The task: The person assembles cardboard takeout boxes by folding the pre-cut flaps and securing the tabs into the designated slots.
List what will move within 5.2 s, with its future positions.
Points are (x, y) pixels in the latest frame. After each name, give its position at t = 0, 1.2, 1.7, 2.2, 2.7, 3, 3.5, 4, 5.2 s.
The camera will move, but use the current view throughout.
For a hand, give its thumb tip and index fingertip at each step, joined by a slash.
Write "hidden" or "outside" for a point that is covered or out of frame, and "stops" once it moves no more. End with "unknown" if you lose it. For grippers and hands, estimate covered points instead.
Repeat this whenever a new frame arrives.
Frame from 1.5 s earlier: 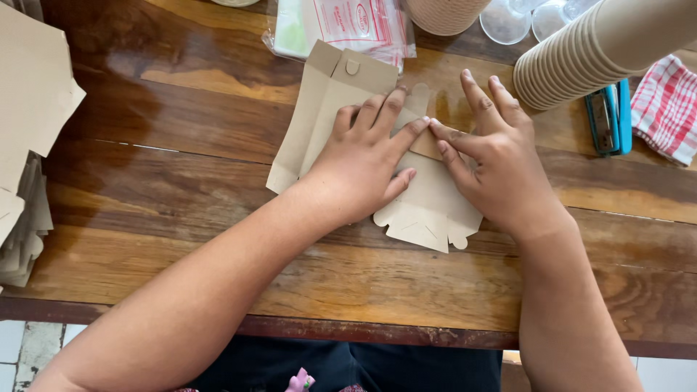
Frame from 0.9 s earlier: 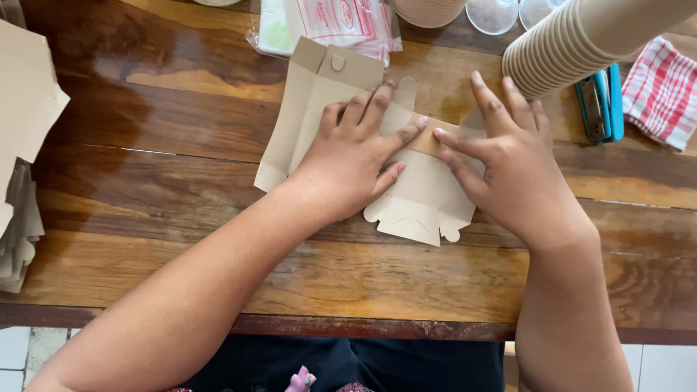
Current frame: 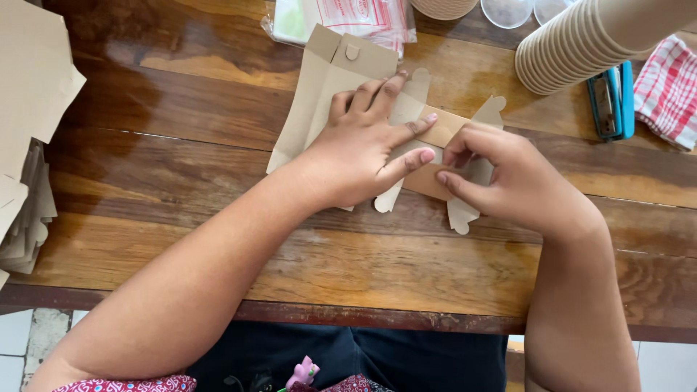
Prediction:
brown cardboard takeout box blank: (383, 133) (385, 132) (384, 131) (382, 133) (380, 133) (379, 131) (383, 132) (382, 132) (419, 132)
left hand: (432, 153)/(435, 120) (416, 151)/(437, 118) (415, 153)/(433, 119) (414, 155)/(433, 120) (409, 152)/(435, 119) (411, 151)/(434, 119) (411, 147)/(436, 118) (421, 146)/(421, 82) (419, 113)/(402, 126)
right hand: (441, 175)/(453, 174) (404, 184)/(439, 168) (429, 194)/(461, 177) (421, 193)/(450, 171) (407, 191)/(441, 171) (437, 198)/(464, 180) (408, 189)/(440, 170) (431, 141)/(463, 122) (505, 97)/(515, 103)

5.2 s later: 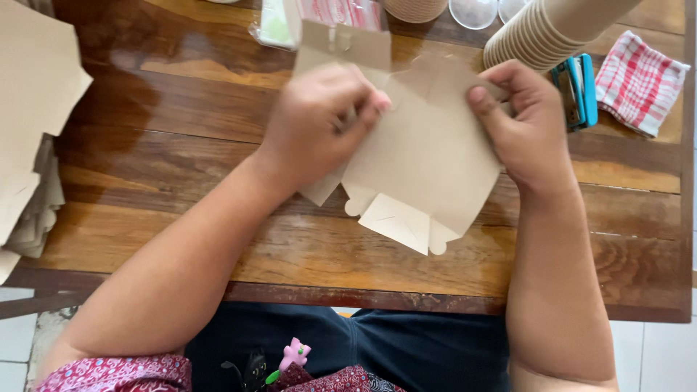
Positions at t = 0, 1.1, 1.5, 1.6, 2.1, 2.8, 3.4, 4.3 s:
brown cardboard takeout box blank: (392, 122) (363, 127) (369, 118) (366, 118) (369, 115) (368, 113) (369, 113) (359, 107)
left hand: (384, 99)/(371, 112) (273, 72)/(267, 11) (312, 48)/outside (320, 48)/(331, 25) (349, 168)/(356, 165) (359, 175)/(350, 163) (333, 173)/(333, 139) (367, 117)/(329, 144)
right hand: (469, 88)/(478, 93) (428, 162)/(428, 168) (412, 160)/(423, 150) (389, 218)/(389, 171) (390, 237)/(384, 187) (402, 169)/(419, 172) (396, 186)/(416, 162) (340, 181)/(367, 160)

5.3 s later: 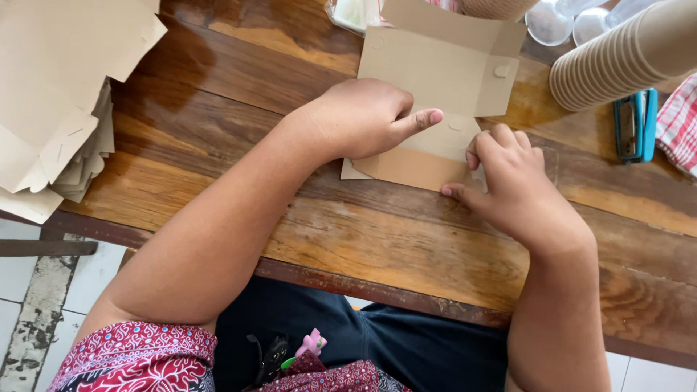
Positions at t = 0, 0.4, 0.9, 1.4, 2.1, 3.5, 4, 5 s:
brown cardboard takeout box blank: (430, 109) (431, 108) (433, 106) (430, 112) (477, 113) (488, 148) stops
left hand: (442, 115)/(383, 133) (445, 117)/(386, 135) (432, 110)/(395, 136) (422, 106)/(386, 122) (385, 15)/(348, 27) (415, 168)/(433, 63) (402, 180)/(430, 70) (389, 173)/(425, 73)
right hand: (447, 192)/(475, 175) (412, 187)/(441, 168) (379, 179)/(412, 120) (453, 205)/(447, 197) (436, 178)/(429, 171) (421, 201)/(414, 180) (422, 189)/(420, 175) (404, 192)/(434, 175)

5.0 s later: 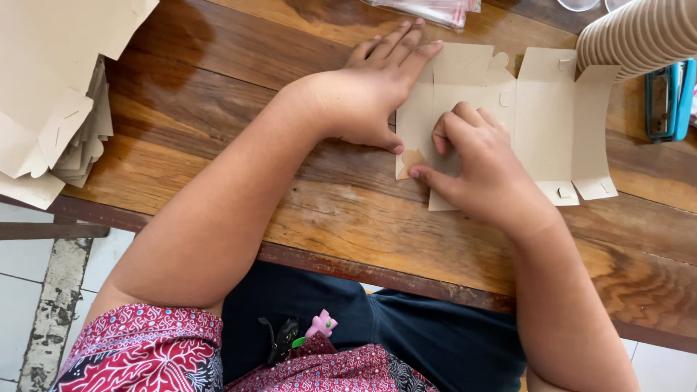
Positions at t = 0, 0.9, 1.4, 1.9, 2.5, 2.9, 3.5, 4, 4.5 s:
left hand: (398, 153)/(438, 44) (399, 152)/(437, 43) (398, 152)/(438, 45) (398, 156)/(431, 28) (396, 154)/(417, 67) (395, 153)/(412, 84) (401, 150)/(384, 32) (403, 148)/(381, 35) (403, 151)/(386, 38)
right hand: (414, 173)/(447, 155) (424, 177)/(456, 158) (396, 177)/(442, 155) (429, 172)/(455, 159) (433, 188)/(417, 181) (434, 198)/(415, 183) (428, 121)/(429, 83) (408, 114)/(400, 79) (440, 111)/(433, 87)

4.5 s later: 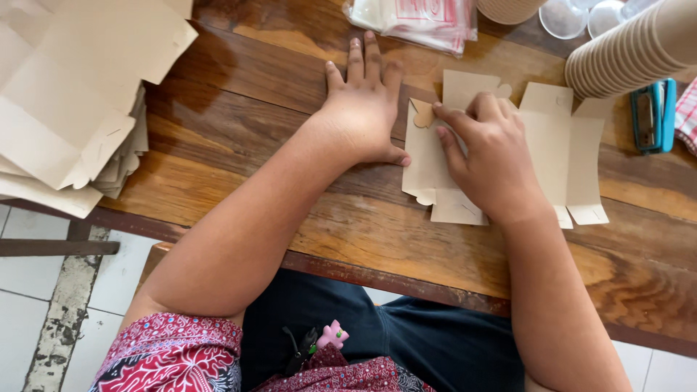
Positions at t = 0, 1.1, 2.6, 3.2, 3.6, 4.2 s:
brown cardboard takeout box blank: (503, 150) (507, 150) (503, 111) (499, 102) (518, 101) (524, 95)
left hand: (408, 166)/(391, 64) (424, 108)/(426, 87) (435, 52)/(443, 26) (463, 150)/(453, 149) (463, 146)/(461, 138) (448, 182)/(447, 169)
right hand: (442, 129)/(435, 107) (468, 145)/(457, 120) (484, 162)/(475, 165) (495, 149)/(492, 131) (456, 196)/(454, 174) (437, 201)/(441, 199)

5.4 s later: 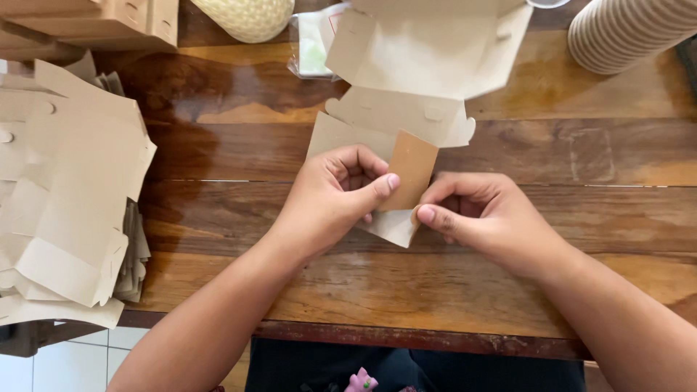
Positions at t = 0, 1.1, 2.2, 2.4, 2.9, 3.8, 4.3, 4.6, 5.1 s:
brown cardboard takeout box blank: (401, 107) (375, 105) (383, 110) (387, 117) (397, 128) (398, 135) (392, 141) (396, 138) (377, 178)
left hand: (395, 183)/(391, 178) (408, 192)/(390, 191) (412, 204)/(419, 186) (420, 210)/(413, 207) (404, 218)/(397, 228) (407, 216)/(404, 227) (289, 138)/(331, 144) (346, 201)/(343, 200) (395, 257)/(379, 249)
right hand: (420, 213)/(418, 212) (426, 194)/(422, 193) (425, 195)/(435, 190) (422, 202)/(429, 196) (431, 213)/(410, 209) (422, 215)/(420, 212) (479, 192)/(459, 198) (477, 163)/(479, 174) (491, 189)/(477, 162)

